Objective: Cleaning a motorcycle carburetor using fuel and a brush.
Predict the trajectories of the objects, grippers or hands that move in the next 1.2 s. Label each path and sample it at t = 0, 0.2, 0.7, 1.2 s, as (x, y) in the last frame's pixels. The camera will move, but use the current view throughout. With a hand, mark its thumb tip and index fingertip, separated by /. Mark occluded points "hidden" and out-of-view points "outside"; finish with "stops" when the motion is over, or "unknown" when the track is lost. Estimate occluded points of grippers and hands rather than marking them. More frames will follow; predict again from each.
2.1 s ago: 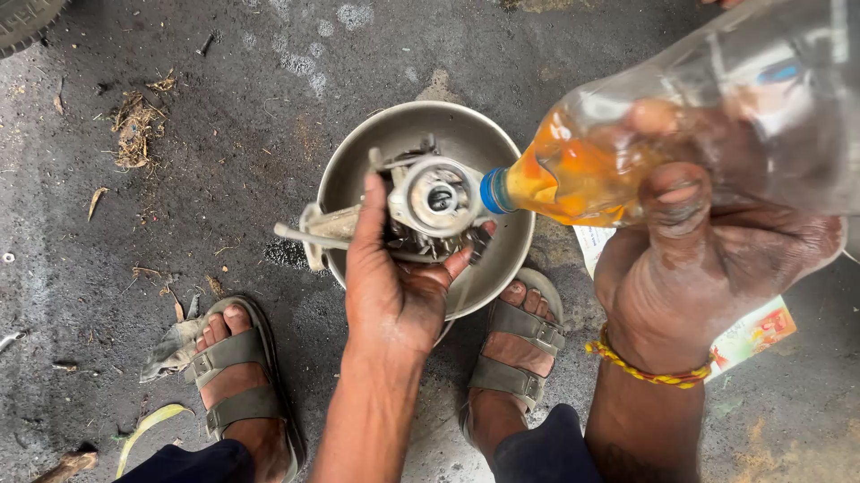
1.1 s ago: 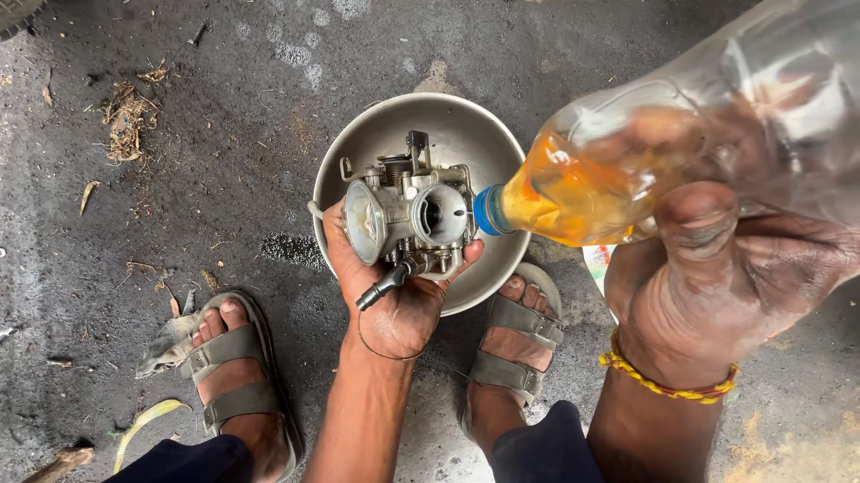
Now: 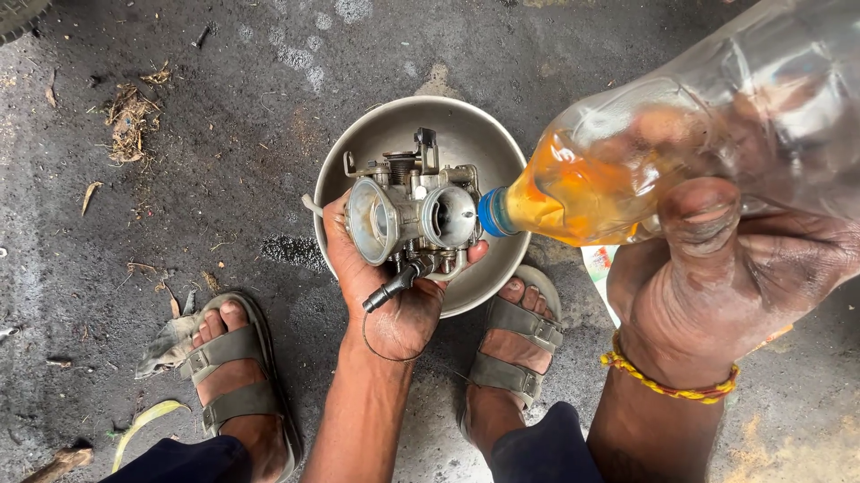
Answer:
metal carburetor: (413, 213) (411, 214) (406, 219) (387, 203)
clear plastic fuel bottle with blue cap: (696, 145) (699, 146) (710, 121) (704, 123)
left hand: (343, 187)/(409, 167) (335, 193)/(408, 167) (351, 210)/(425, 186) (394, 196)/(369, 198)
right hand: (728, 173)/(746, 134) (741, 169)/(744, 135) (742, 169)/(744, 138) (723, 146)/(741, 139)

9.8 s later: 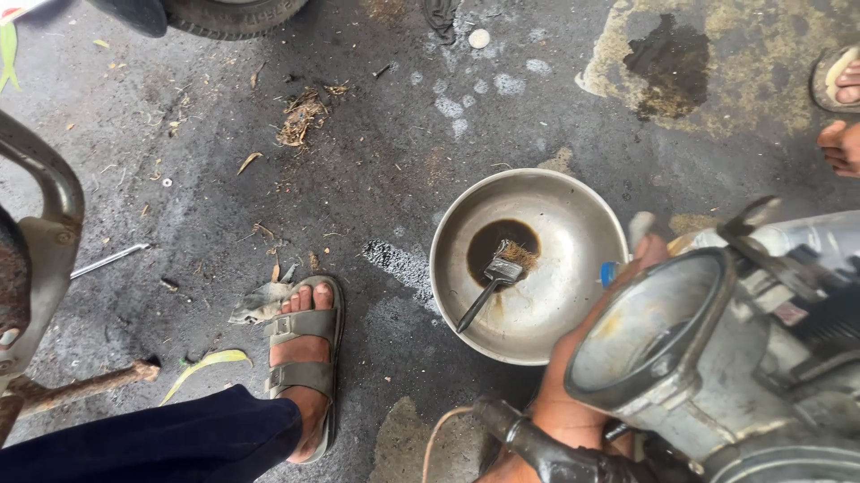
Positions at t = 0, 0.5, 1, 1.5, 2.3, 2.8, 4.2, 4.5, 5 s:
metal carburetor: hidden hidden (523, 310) (552, 313) (570, 353) (619, 365) (550, 327) stops
clear plastic fuel bottle with blue cap: hidden hidden (693, 276) (738, 304) (817, 288) (799, 285) (794, 443) (781, 445) (775, 446)

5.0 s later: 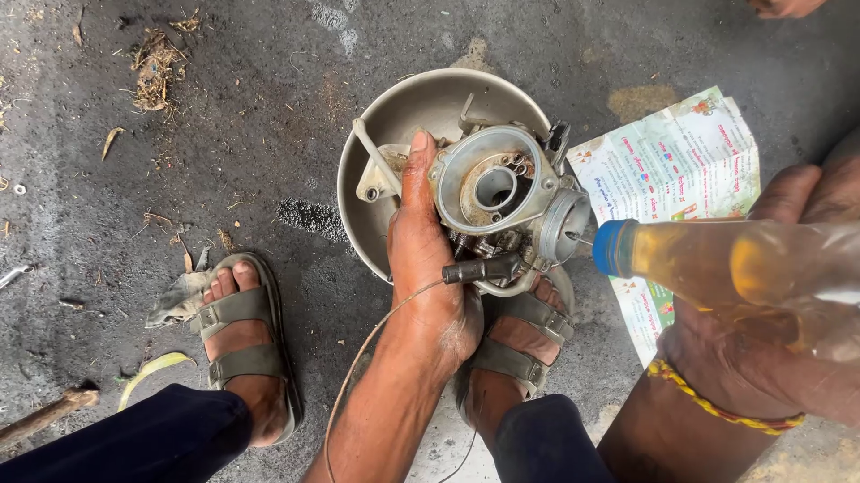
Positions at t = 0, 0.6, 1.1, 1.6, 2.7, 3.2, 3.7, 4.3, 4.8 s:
metal carburetor: (505, 204) (507, 205) (508, 211) (515, 213) (525, 225) (522, 221) (501, 203) (513, 209) (514, 214)
clear plastic fuel bottle with blue cap: (759, 275) (760, 278) (763, 295) (772, 295) hidden (750, 290) (778, 292) (795, 276) (772, 268)
left hand: (414, 141)/(503, 155) (419, 143)/(502, 152) (429, 143)/(510, 146) (433, 141)/(516, 154) (466, 204)/(538, 208) (465, 206)/(540, 205) (452, 195)/(523, 194) (437, 171)/(517, 172) (481, 163)/(475, 161)
right hand: (779, 228)/(815, 183) (784, 229)/(777, 217) (821, 301)/(806, 275) outside unknown

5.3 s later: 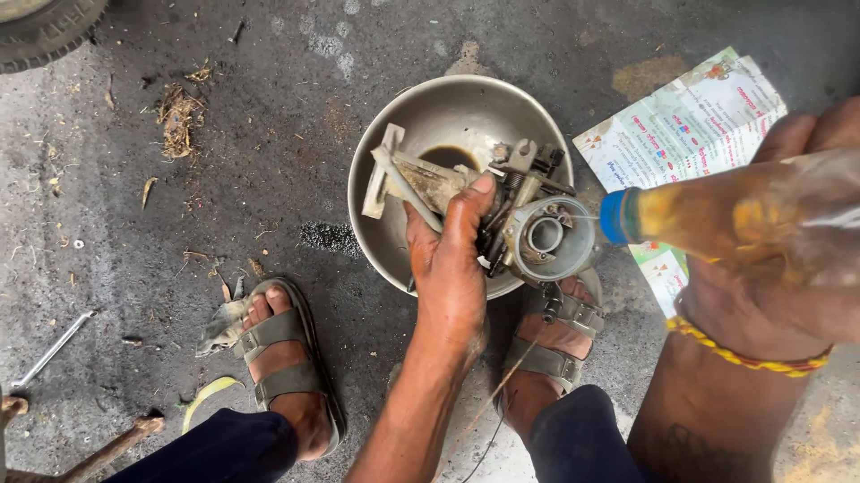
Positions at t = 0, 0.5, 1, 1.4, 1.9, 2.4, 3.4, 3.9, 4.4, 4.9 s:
metal carburetor: (508, 215) (502, 211) (483, 206) (492, 210) (481, 204) (462, 191) (426, 194) (437, 221) (451, 218) (461, 216)
clear plastic fuel bottle with blue cap: (766, 219) (747, 228) (756, 200) (747, 166) (751, 172) (769, 195) (755, 126) (767, 155) (729, 168) (724, 169)
left hand: (477, 185)/(453, 166) (483, 191)/(457, 166) (469, 183)/(430, 157) (468, 180)/(435, 165) (450, 177)/(446, 174) (408, 179)/(426, 171) (406, 187)/(466, 150) (449, 209)/(486, 169) (463, 199)/(508, 163) (472, 200)/(519, 164)
right hand: (846, 218)/(825, 209) (802, 218)/(782, 192) (802, 201)/(775, 193) (789, 195)/(763, 184) (793, 177)/(765, 156) (850, 176)/(839, 144) outside/(800, 117) outside/(775, 192) (815, 233)/(771, 173) (832, 234)/(791, 184)

